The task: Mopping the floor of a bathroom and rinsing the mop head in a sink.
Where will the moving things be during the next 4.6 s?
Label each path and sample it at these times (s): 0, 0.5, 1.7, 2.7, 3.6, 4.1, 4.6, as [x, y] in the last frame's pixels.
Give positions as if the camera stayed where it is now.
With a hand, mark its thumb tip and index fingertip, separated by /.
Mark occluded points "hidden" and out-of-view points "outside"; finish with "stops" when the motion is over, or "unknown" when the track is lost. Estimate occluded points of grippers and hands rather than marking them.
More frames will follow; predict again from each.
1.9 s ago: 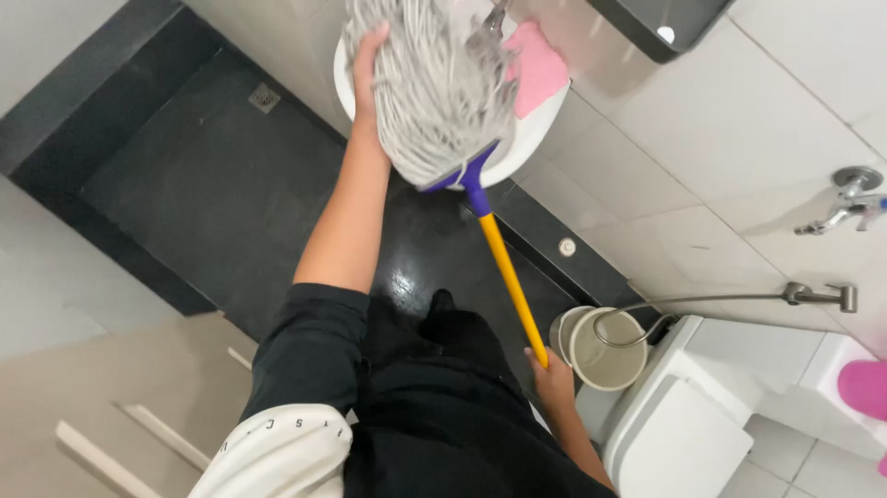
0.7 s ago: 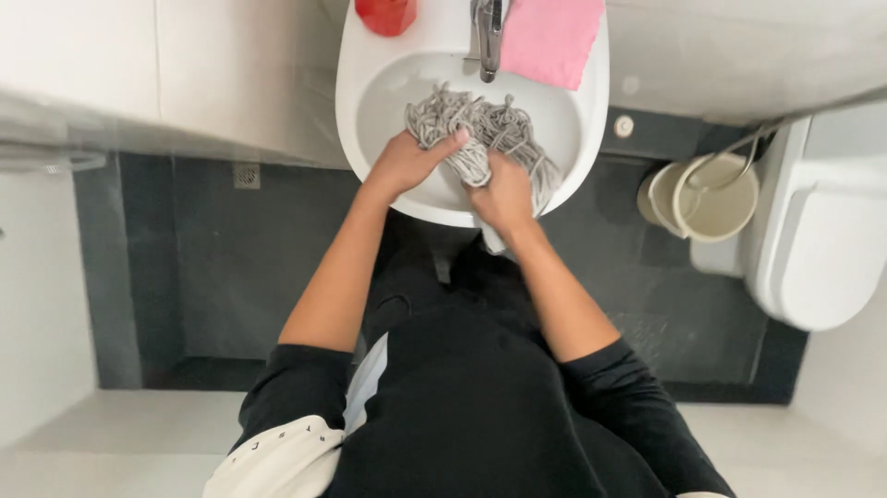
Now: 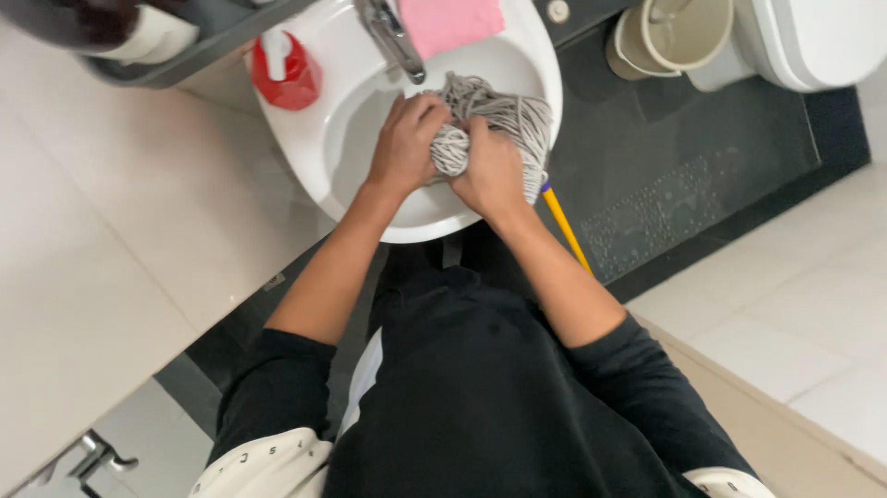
left hand: [444, 140]/[448, 117] [436, 156]/[431, 142] [400, 111]/[410, 116] [424, 116]/[402, 96] [381, 98]/[397, 102] [371, 110]/[388, 126] [375, 108]/[386, 127]
right hand: [457, 163]/[457, 129] [444, 164]/[450, 153] [425, 183]/[440, 91] [419, 171]/[431, 140] [453, 178]/[455, 147] [456, 191]/[453, 152] [452, 186]/[457, 173]

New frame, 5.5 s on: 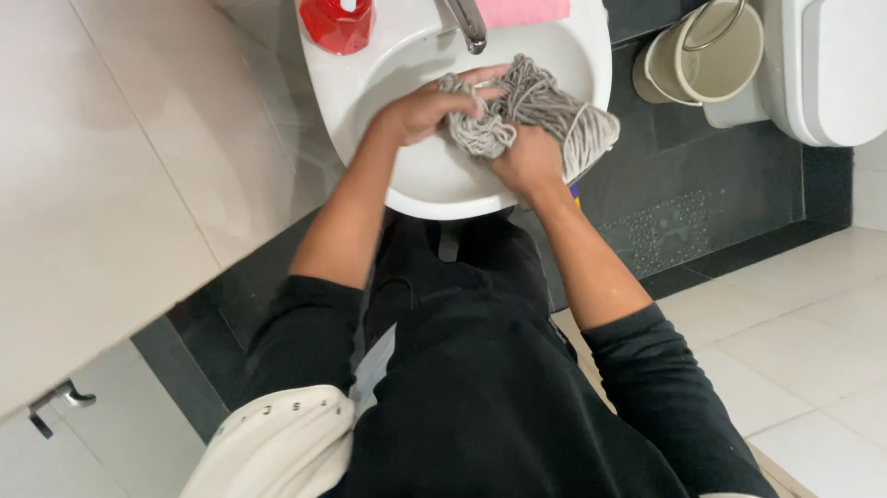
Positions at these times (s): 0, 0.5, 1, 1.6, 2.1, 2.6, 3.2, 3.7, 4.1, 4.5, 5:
string mop with yellow handle: [547, 113] [566, 122] [566, 124] [542, 146] [540, 153] [546, 135] [545, 141] [522, 146] [526, 152] [520, 161] [533, 160]
left hand: [481, 111]/[506, 69] [462, 172]/[462, 157] [474, 140]/[486, 129] [524, 233]/[490, 218] [449, 222]/[452, 204] [502, 131]/[515, 100] [481, 150]/[486, 141] [475, 131]/[496, 104] [462, 117]/[468, 80] [464, 97]/[479, 84] [536, 88]/[524, 77]
right hand: [484, 153]/[488, 128] [507, 143]/[506, 129] [497, 162]/[495, 149] [540, 225]/[529, 175] [572, 200]/[546, 174] [572, 195]/[542, 161] [487, 173]/[496, 112] [502, 140]/[506, 108] [503, 139]/[509, 112] [491, 153]/[491, 124] [479, 146]/[478, 111]

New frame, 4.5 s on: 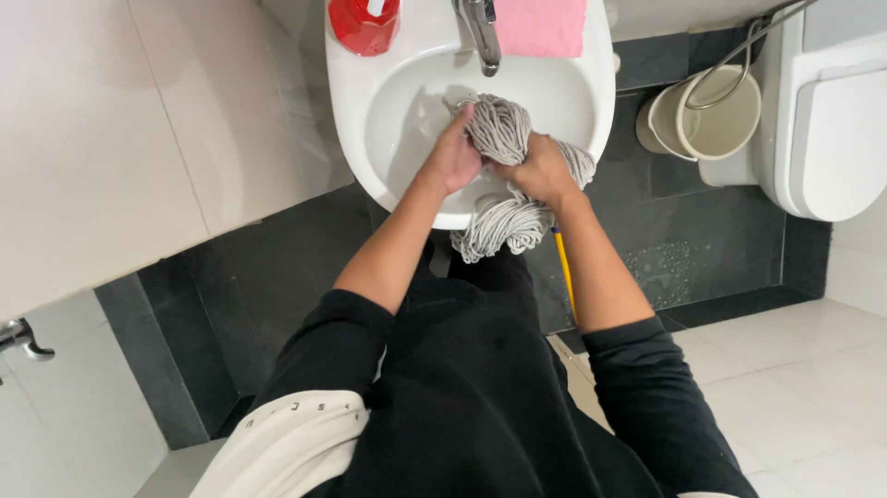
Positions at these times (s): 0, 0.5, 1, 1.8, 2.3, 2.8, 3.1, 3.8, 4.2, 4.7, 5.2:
string mop with yellow handle: [520, 180] [532, 181] [538, 179] [539, 179] [541, 177] [537, 180] [541, 183] [536, 184] [514, 195] [506, 209] [514, 212]
left hand: [476, 111]/[492, 101] [544, 113]/[535, 101] [507, 96]/[499, 105] [449, 85]/[459, 95] [489, 71]/[488, 98] [464, 81]/[469, 101] [479, 83]/[481, 109] [500, 92]/[487, 125] [435, 151]/[445, 174] [476, 221]/[478, 232] [473, 239]/[462, 222]
right hand: [493, 167]/[498, 141] [483, 159]/[488, 126] [488, 158]/[507, 153] [506, 172]/[517, 149] [473, 146]/[504, 104] [475, 157]/[494, 116] [478, 157]/[490, 124] [468, 156]/[479, 153] [519, 147]/[552, 115] [466, 183]/[491, 162] [482, 166]/[497, 145]

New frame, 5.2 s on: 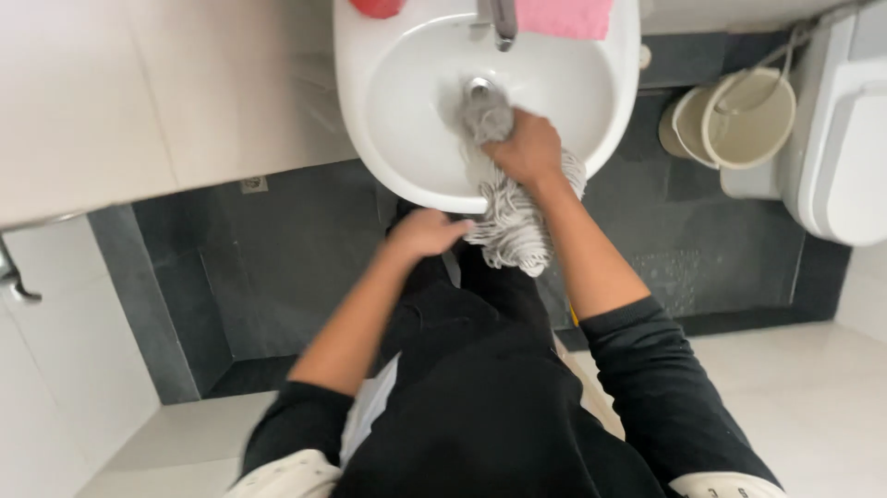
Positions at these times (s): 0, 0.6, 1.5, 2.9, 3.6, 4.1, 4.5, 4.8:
string mop with yellow handle: [516, 201] [518, 187] [505, 183] [505, 194] stops
left hand: [471, 225]/[461, 206] [538, 102]/[557, 96] [447, 45]/[459, 48] [487, 133]/[487, 125] [495, 139]/[505, 101] [484, 136]/[487, 131] [485, 148]/[511, 96] [495, 119]/[502, 103]
right hand: [486, 148]/[505, 127] [495, 160]/[572, 86] [517, 147]/[525, 133] [507, 142]/[515, 124] [518, 140]/[535, 95] [513, 143]/[514, 129] [511, 145]/[518, 120] [512, 153]/[562, 91]

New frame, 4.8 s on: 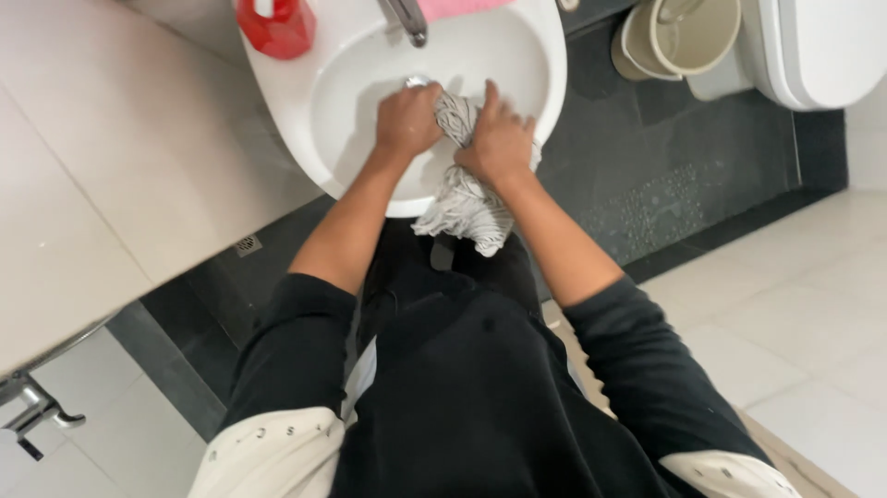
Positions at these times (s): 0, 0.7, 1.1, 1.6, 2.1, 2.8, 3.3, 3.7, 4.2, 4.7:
string mop with yellow handle: [468, 187] [483, 179] [497, 224] [549, 271] [669, 261] [708, 362] [744, 299] [696, 212] [664, 228] [600, 300]
left hand: [435, 116]/[436, 99] [438, 126]/[438, 90] [471, 160]/[489, 161] [306, 285]/[253, 254] [604, 304]/[611, 249] [599, 305]/[603, 297] [669, 229]/[652, 217] [666, 213]/[657, 201] [625, 221]/[630, 219] [568, 271]/[574, 266]
right hand: [461, 143]/[484, 70] [512, 164]/[546, 107] [531, 253]/[541, 240] [685, 270]/[686, 266] [700, 255]/[706, 257] outside outside [755, 332]/[754, 334] [752, 365]/[735, 372] [707, 437]/[695, 440]

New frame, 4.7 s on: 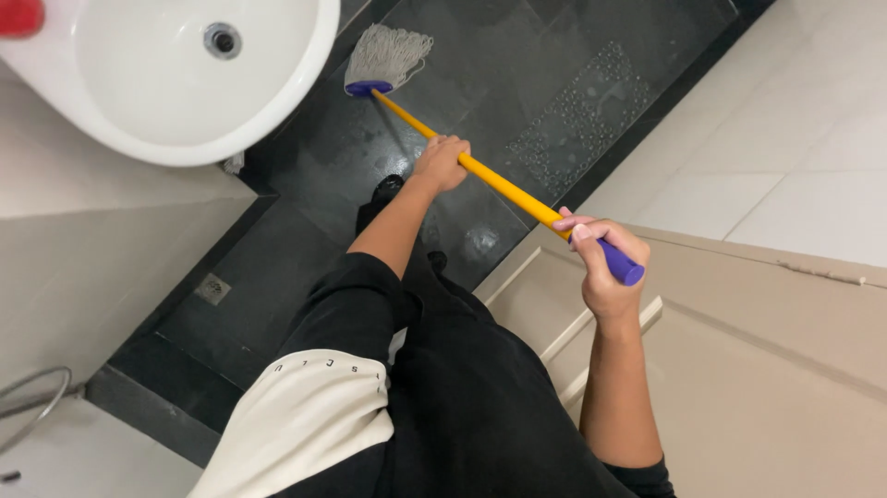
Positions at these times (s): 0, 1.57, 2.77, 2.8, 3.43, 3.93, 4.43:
string mop with yellow handle: [467, 162] [534, 149] [401, 257] [401, 261] [447, 277] [425, 281] [356, 325]
left hand: [462, 165]/[466, 157] [563, 138]/[532, 149] [429, 243]/[418, 245] [428, 248]/[417, 249] [467, 262]/[463, 258] [449, 250]/[442, 244] [378, 310]/[390, 298]
right hand: [580, 230]/[572, 241] [836, 345]/[781, 323] [513, 277]/[514, 303] [513, 280]/[513, 306] [627, 320]/[612, 325] [434, 401]/[430, 407] outside

